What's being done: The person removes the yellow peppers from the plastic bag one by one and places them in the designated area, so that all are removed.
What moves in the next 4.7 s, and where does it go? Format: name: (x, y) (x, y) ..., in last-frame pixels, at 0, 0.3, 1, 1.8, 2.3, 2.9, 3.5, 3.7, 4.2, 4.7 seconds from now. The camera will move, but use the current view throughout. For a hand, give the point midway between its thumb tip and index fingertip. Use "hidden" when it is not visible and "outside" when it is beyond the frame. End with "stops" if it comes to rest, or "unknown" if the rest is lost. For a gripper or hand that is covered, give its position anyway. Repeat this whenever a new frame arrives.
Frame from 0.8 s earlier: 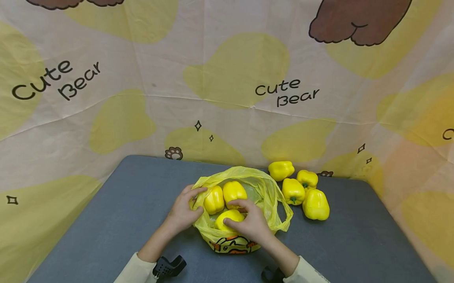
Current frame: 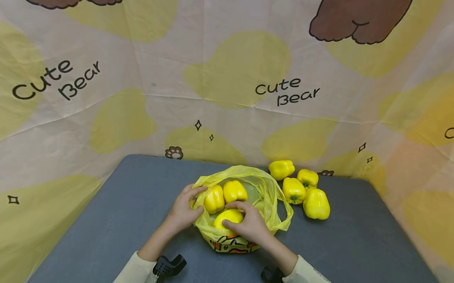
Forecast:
yellow bell pepper: (228, 220) (229, 221) (234, 216) (249, 205) (261, 198) (280, 197) (304, 206) (307, 210) (307, 219) (302, 221)
right hand: (221, 216) (221, 217) (229, 209) (245, 196) (257, 190) (277, 189) (301, 196) (305, 199) (303, 208) (296, 211)

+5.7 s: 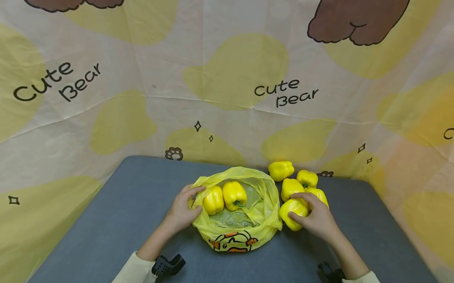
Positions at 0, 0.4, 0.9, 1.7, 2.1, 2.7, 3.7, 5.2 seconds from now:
right hand: (287, 207) (287, 206) (287, 206) (289, 208) (289, 208) (290, 206) (267, 193) (228, 192)

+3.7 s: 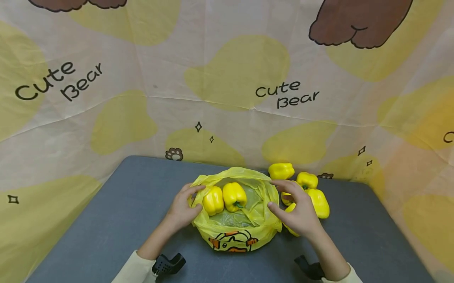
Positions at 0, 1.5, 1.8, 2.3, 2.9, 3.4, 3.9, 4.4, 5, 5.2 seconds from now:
yellow bell pepper: (234, 197) (234, 196) (234, 196) (233, 196) (233, 196) (234, 197) (237, 197) (239, 197) (247, 194) (253, 191)
right hand: (267, 194) (228, 193) (227, 193) (226, 194) (225, 194) (226, 195) (228, 195) (231, 194) (240, 192) (247, 189)

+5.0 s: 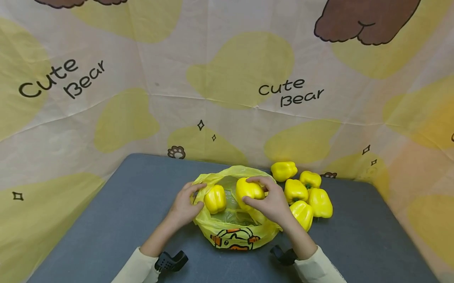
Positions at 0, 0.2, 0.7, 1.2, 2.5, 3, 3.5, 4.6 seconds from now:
yellow bell pepper: (250, 193) (256, 190) (272, 185) (285, 181) (319, 180) (335, 186) (341, 193) (346, 205)
right hand: (242, 191) (249, 188) (267, 182) (281, 178) (317, 175) (332, 181) (339, 189) (345, 198)

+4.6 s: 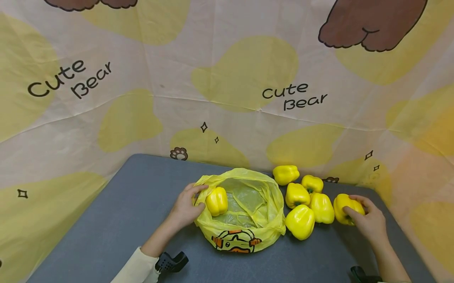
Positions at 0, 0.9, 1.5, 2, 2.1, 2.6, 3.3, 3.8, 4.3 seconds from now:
right hand: (347, 202) (346, 207) (341, 206) (343, 204) (343, 202) (334, 195) (306, 189) (275, 188) (249, 189)

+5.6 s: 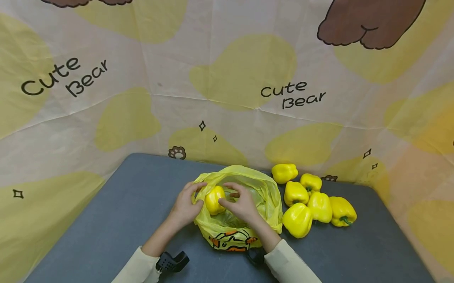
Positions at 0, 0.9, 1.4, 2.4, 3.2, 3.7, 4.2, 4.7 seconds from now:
yellow bell pepper: (216, 200) (216, 200) (215, 200) (219, 200) (225, 195) (238, 197) (259, 204) (275, 220)
right hand: (217, 193) (212, 195) (211, 196) (216, 197) (224, 192) (238, 194) (260, 201) (275, 218)

